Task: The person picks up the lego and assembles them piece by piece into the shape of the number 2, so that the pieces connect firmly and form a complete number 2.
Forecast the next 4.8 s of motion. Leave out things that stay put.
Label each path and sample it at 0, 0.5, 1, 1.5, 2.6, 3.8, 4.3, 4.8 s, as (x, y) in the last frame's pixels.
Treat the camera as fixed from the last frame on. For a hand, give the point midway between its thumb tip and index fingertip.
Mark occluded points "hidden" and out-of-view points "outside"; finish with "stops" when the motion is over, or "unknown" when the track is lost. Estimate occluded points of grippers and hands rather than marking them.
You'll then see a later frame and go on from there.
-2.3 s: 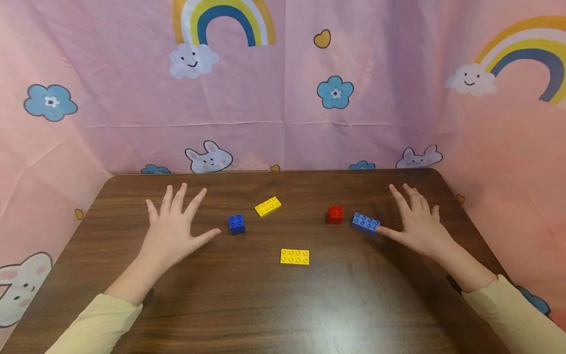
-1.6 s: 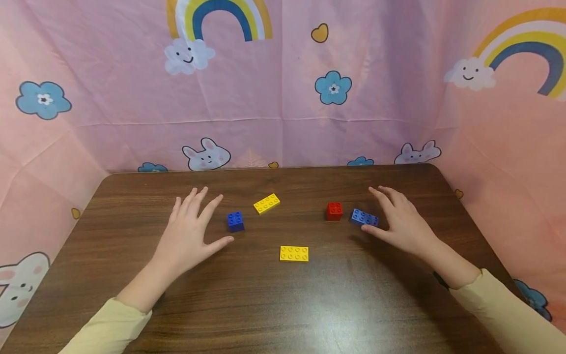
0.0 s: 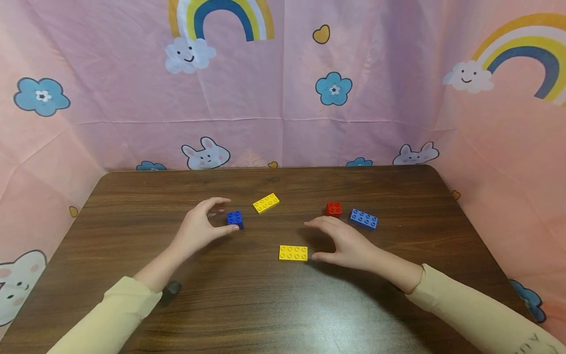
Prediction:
dark blue 2x2 lego brick: (234, 220) (234, 220) (235, 220) (236, 220) (246, 221) (275, 232) (279, 235) (282, 238)
left hand: (224, 214) (226, 215) (226, 216) (227, 220) (238, 220) (266, 230) (270, 234) (272, 237)
right hand: (299, 241) (293, 250) (289, 253) (288, 251) stops

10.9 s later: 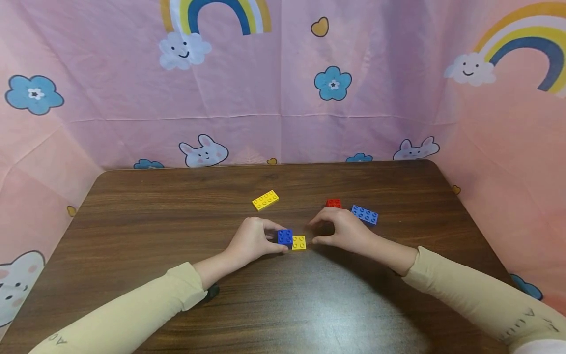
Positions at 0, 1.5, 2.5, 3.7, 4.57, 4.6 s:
right hand: (302, 234) (341, 204) (351, 210) stops

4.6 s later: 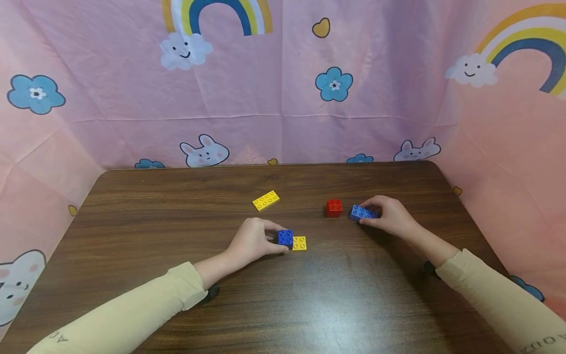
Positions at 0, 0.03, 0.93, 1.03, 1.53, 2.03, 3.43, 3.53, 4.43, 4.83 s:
light blue 2x4 lego brick: (363, 213) (363, 213) (362, 198) (361, 196) (348, 200) (335, 207) (304, 230) (303, 231) (295, 234) (294, 234)
right hand: (351, 214) (351, 214) (350, 199) (349, 197) (338, 200) (322, 208) (291, 232) (290, 234) (281, 236) (281, 237)

